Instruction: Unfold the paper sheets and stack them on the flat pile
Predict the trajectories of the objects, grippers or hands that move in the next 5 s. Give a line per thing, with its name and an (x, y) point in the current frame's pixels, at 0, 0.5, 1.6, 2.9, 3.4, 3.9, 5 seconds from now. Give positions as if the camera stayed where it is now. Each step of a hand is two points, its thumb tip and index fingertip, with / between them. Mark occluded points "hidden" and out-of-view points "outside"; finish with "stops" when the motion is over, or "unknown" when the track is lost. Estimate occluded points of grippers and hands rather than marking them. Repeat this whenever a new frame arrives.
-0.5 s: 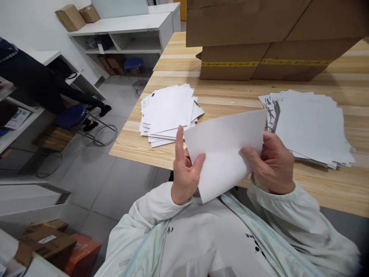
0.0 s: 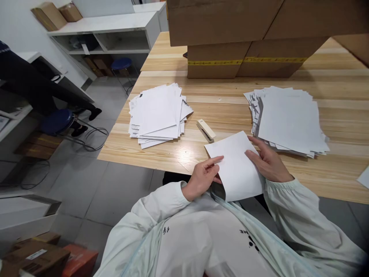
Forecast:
white paper sheets, first set: (235, 165) (240, 163) (227, 168) (273, 120) stops
white paper sheets, second set: (159, 109) (159, 109) (159, 109) (156, 104) (157, 109) (157, 114) (178, 140)
left hand: (223, 167)/(222, 155) (220, 166)/(224, 154) (210, 161)/(217, 150) (163, 124)/(161, 118) (148, 117)/(151, 104) (159, 126)/(160, 120) (175, 166)/(185, 169)

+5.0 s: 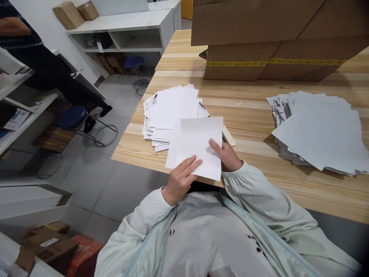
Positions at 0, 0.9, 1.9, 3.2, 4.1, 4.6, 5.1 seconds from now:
white paper sheets, second set: (197, 146) (199, 153) (195, 154) (196, 157) (202, 155) (125, 163) (191, 158)
left hand: (192, 174)/(203, 178) (178, 145)/(171, 132) unknown
right hand: (207, 144)/(202, 148) (211, 150)/(210, 139) (210, 150)/(210, 144) (208, 157)/(206, 153) (215, 146)/(215, 142) (284, 139)/(278, 155) unknown

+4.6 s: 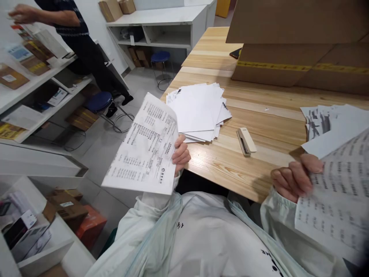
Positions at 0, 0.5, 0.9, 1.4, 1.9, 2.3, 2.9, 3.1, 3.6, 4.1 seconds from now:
white paper sheets, second set: (144, 146) (208, 153) (226, 160) (251, 150) (241, 154) (252, 152) (278, 191) (274, 186) (279, 194) (278, 193)
left hand: (171, 132)/(176, 146) (191, 131)/(185, 144) (202, 139)/(197, 152) (221, 144)/(221, 143) (227, 148)/(221, 146) (231, 148)/(227, 142) (267, 195)/(271, 189) (262, 190)/(268, 183) (257, 187)/(262, 177) (257, 183)/(258, 172)

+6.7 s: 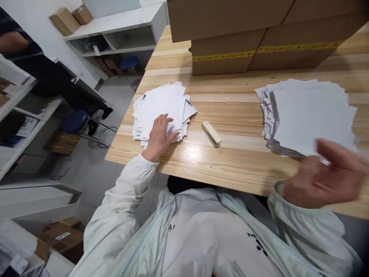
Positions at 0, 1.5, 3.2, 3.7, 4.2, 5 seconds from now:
white paper sheets, third set: (161, 109) (192, 131) (169, 161) (166, 162) (163, 155) (172, 155)
left hand: (178, 132)/(174, 121) (174, 125)/(167, 119) (143, 149)/(154, 139) (158, 155)/(166, 149) (153, 149)/(162, 146) (163, 155)/(175, 143)
right hand: (311, 158)/(326, 131) (198, 137)/(193, 135) (187, 157)/(189, 154) (188, 159)/(189, 158) unknown

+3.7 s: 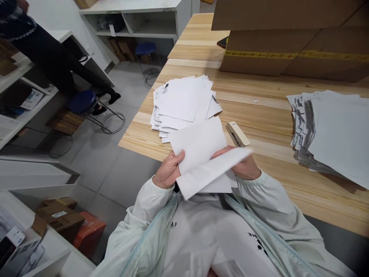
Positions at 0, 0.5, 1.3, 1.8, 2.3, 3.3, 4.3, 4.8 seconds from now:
white paper sheets, third set: (205, 158) (199, 150) (226, 149) (223, 149) (237, 153) (207, 162) (250, 174) (248, 169)
left hand: (185, 149)/(190, 144) (180, 142)/(187, 140) (204, 150)/(212, 139) (206, 151)/(207, 139) (218, 160)/(207, 142) (191, 162)/(150, 138) (227, 157)/(235, 150) (231, 154)/(236, 148)

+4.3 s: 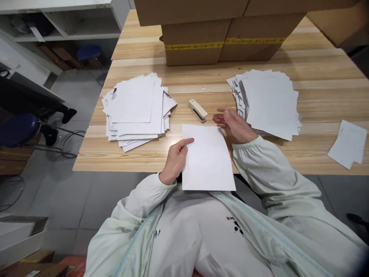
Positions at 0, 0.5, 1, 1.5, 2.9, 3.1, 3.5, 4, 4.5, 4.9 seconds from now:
white paper sheets, third set: (208, 158) (206, 154) (212, 150) (214, 144) (298, 58) (285, 71) (257, 99) stops
single white paper sheet: (134, 102) (134, 102) (134, 102) (134, 102) (134, 102) (134, 102) (132, 100) (178, 134) (215, 89) (215, 90)
left hand: (188, 148)/(194, 140) (190, 144)/(194, 137) (197, 142)/(202, 134) (198, 137)/(202, 129) (154, 132)/(159, 124) (144, 126)/(142, 118) (141, 117)/(143, 120) (148, 134)/(151, 130) (154, 132)/(147, 123) (144, 128)/(147, 124)
right hand: (222, 112)/(217, 111) (213, 120)/(211, 115) (221, 124)/(214, 119) (217, 112)/(213, 107) (301, 88)/(291, 91) unknown

